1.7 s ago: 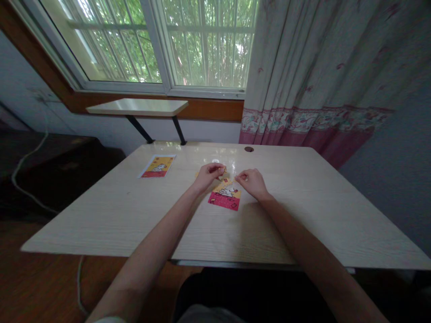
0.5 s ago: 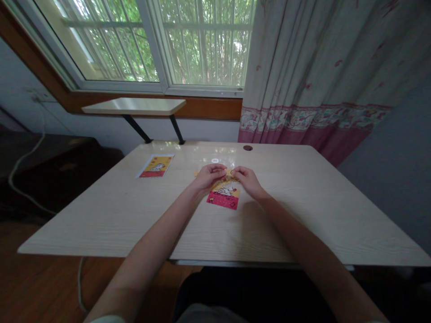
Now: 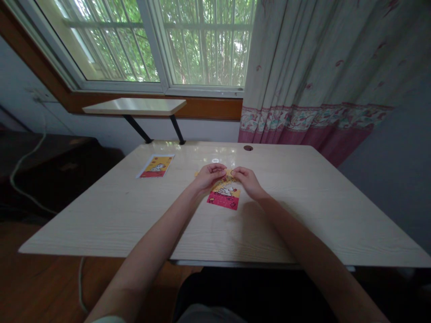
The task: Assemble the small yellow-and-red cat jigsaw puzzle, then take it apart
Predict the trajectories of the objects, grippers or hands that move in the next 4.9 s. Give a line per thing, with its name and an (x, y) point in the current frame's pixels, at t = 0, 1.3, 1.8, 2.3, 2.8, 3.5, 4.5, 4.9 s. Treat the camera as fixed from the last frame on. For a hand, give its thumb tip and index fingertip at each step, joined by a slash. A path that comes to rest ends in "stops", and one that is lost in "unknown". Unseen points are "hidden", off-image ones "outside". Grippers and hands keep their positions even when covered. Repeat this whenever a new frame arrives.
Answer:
left hand: (227, 173)/(225, 169) (210, 177)/(214, 176) (212, 174)/(214, 173) (226, 183)/(226, 179) (224, 182)/(224, 181) (228, 178)/(224, 174) (228, 174)/(223, 172) (229, 174)/(225, 173)
right hand: (232, 173)/(231, 177) (228, 183)/(227, 177) (229, 186)/(229, 179) (230, 186)/(227, 177) (234, 177)/(231, 175) (228, 178)/(230, 176) stops

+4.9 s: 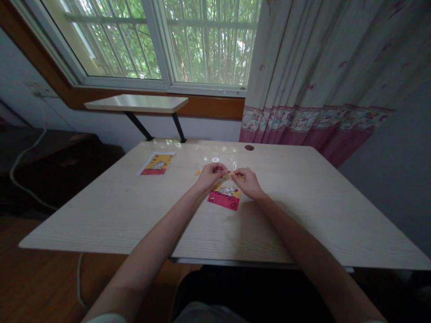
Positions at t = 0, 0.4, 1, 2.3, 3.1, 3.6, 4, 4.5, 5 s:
left hand: (230, 173)/(226, 172) (206, 164)/(206, 165) (207, 175)/(211, 174) (220, 183)/(219, 185) (220, 195)/(220, 192) (221, 190)/(223, 189) (225, 183)/(226, 181) (227, 185)/(226, 186) (225, 181)/(227, 179)
right hand: (231, 175)/(231, 176) (239, 173)/(238, 176) (238, 177)/(238, 177) (236, 198)/(237, 190) (242, 200)/(236, 190) (232, 193)/(230, 190) (230, 184)/(229, 184) (233, 182)/(232, 182) (234, 179)/(233, 180)

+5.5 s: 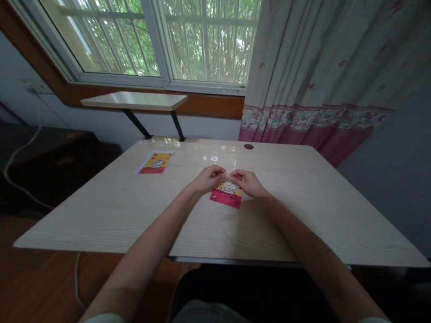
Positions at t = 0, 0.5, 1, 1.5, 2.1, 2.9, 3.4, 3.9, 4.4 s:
left hand: (226, 176)/(226, 178) (223, 173)/(222, 177) (215, 174)/(214, 174) (225, 192)/(223, 188) (214, 200)/(213, 190) (215, 200)/(218, 194) (219, 185)/(223, 185) (227, 183)/(226, 177) (227, 178)/(226, 176)
right hand: (230, 180)/(229, 178) (237, 176)/(235, 174) (237, 187)/(239, 187) (238, 185)/(239, 185) (232, 202)/(234, 194) (236, 201)/(236, 193) (233, 195)/(232, 186) (230, 179)/(229, 180) (232, 177)/(232, 178)

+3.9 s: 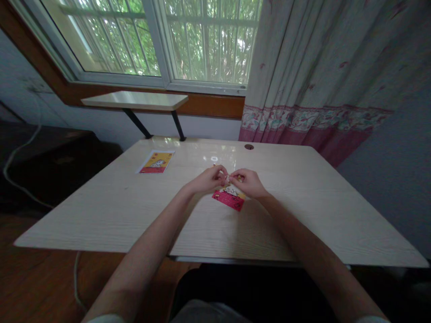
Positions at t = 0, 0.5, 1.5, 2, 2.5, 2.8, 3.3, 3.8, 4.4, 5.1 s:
yellow-and-red cat jigsaw puzzle: (229, 197) (229, 197) (230, 198) (231, 192) (232, 177) (230, 176) (229, 177) (224, 175) (226, 174) (230, 176)
left hand: (228, 183)/(226, 177) (228, 177)/(226, 176) (215, 202)/(215, 195) (221, 188)/(222, 183) (231, 164)/(230, 171) (227, 165)/(228, 173) (231, 166)/(231, 172) (226, 164)/(226, 169) unknown
right hand: (230, 179)/(230, 179) (232, 177)/(233, 178) (230, 198)/(232, 191) (228, 188)/(229, 185) (235, 168)/(236, 170) (237, 168)/(234, 170) (237, 167)/(234, 170) (235, 168)/(234, 170) (235, 168)/(231, 172) (236, 167)/(234, 169)

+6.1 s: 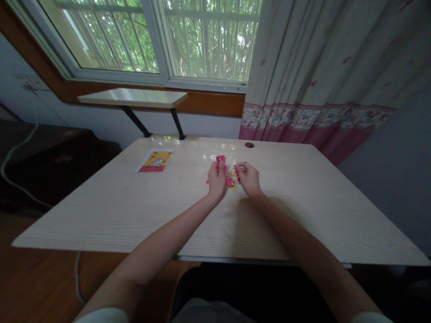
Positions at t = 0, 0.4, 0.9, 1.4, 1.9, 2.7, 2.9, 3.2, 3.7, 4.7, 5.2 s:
yellow-and-red cat jigsaw puzzle: (224, 170) (221, 170) (220, 170) (219, 168) (231, 174) (231, 180) (228, 179) (225, 176) (229, 181) (222, 179) (224, 176)
left hand: (222, 162)/(224, 168) (219, 159)/(221, 167) (218, 159)/(219, 168) (217, 155)/(219, 166) (234, 166)/(233, 173) (239, 175)/(236, 180) (236, 172)/(232, 177) (233, 169)/(230, 173) (236, 177)/(235, 180) (231, 174)/(226, 171) (234, 170)/(230, 169)
right hand: (236, 165)/(235, 168) (235, 170)/(233, 170) (227, 176)/(227, 181) (233, 172)/(230, 177) (236, 166)/(235, 168) (237, 167)/(235, 169) (243, 163)/(238, 165) (237, 170)/(235, 171) (234, 172)/(233, 173) (235, 174)/(234, 175) (231, 174)/(229, 178)

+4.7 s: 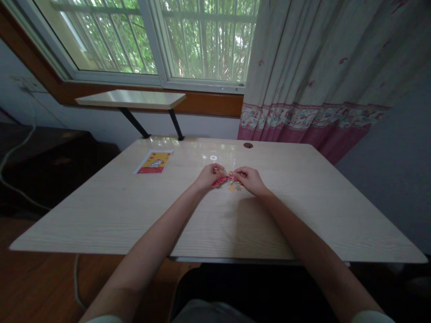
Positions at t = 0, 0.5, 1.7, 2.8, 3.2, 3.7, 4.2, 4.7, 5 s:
yellow-and-red cat jigsaw puzzle: (221, 179) (223, 176) (227, 174) (225, 175) (228, 175) (228, 175) (227, 175) (231, 174) (231, 176)
left hand: (230, 175)/(224, 171) (232, 170)/(228, 169) (233, 173)/(232, 165) (229, 170)/(227, 167) (233, 174)/(232, 170) (229, 173)/(226, 168) (230, 171)/(228, 168) (231, 173)/(229, 168) (227, 172)/(224, 170)

